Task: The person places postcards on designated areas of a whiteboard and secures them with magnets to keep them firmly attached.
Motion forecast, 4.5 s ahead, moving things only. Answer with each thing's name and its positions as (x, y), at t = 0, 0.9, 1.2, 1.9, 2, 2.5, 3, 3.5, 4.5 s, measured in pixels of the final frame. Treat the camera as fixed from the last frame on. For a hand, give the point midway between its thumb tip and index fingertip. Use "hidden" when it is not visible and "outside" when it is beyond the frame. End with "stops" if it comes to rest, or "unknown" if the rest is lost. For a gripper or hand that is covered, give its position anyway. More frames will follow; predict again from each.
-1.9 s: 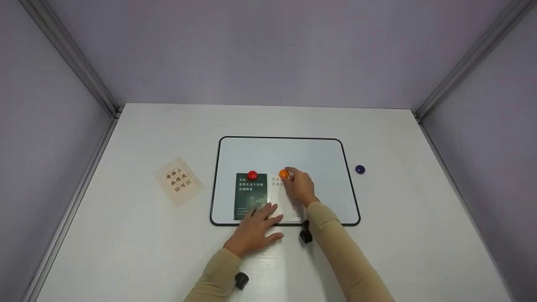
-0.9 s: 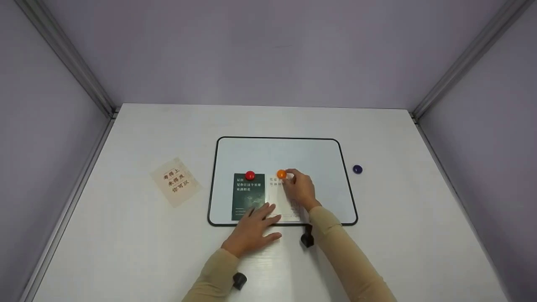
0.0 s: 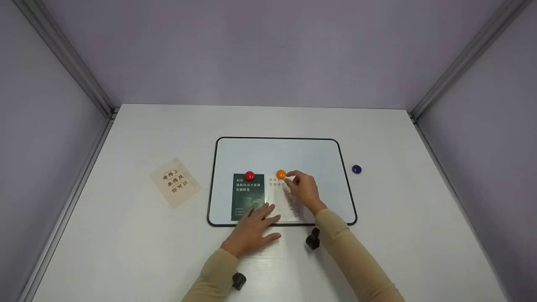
left hand: (281, 223) (281, 223) (282, 224) (282, 224) (282, 224) (283, 223) (280, 220) (275, 216) (261, 205)
right hand: (286, 177) (295, 177) (297, 182) (308, 194) (309, 195) (318, 198) (323, 203) (328, 206) (326, 212)

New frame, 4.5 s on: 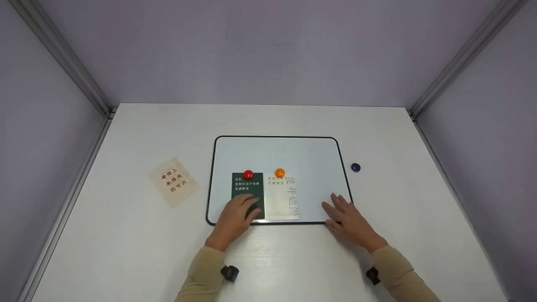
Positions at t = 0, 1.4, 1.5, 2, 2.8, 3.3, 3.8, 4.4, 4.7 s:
left hand: (260, 203) (234, 192) (233, 191) (220, 188) (206, 188) (199, 187) (183, 188) (171, 189) (172, 189)

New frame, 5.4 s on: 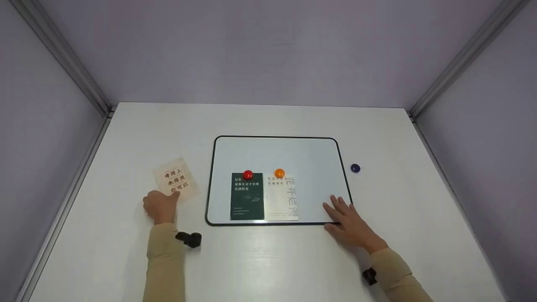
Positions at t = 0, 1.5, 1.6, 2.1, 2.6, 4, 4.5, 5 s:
beige postcard with red characters: (176, 180) (180, 180) (181, 179) (185, 177) (190, 176) (215, 176) (226, 178) (239, 181)
left hand: (172, 193) (176, 190) (177, 190) (180, 187) (185, 187) (209, 186) (219, 187) (231, 189)

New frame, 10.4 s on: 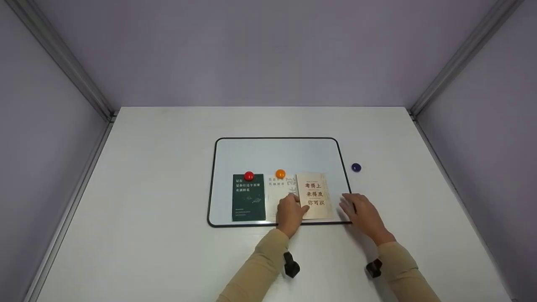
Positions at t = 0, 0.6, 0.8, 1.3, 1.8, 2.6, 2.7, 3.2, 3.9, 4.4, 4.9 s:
left hand: (305, 202) (305, 202) (305, 202) (309, 203) (315, 212) (317, 222) stops
right hand: (341, 198) (342, 196) (345, 193) (352, 186) (357, 181) (359, 172) (359, 172) (359, 168) (356, 166) stops

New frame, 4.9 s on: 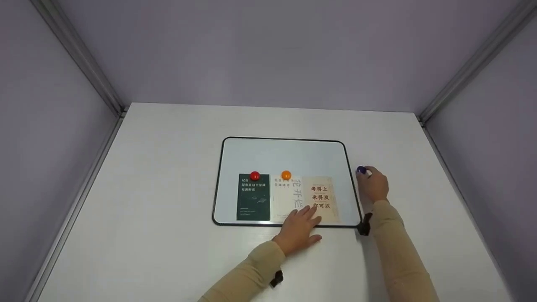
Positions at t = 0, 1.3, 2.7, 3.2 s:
dark blue round magnet: (362, 170) (339, 166) (319, 174) (317, 176)
right hand: (361, 169) (339, 166) (319, 173) (318, 175)

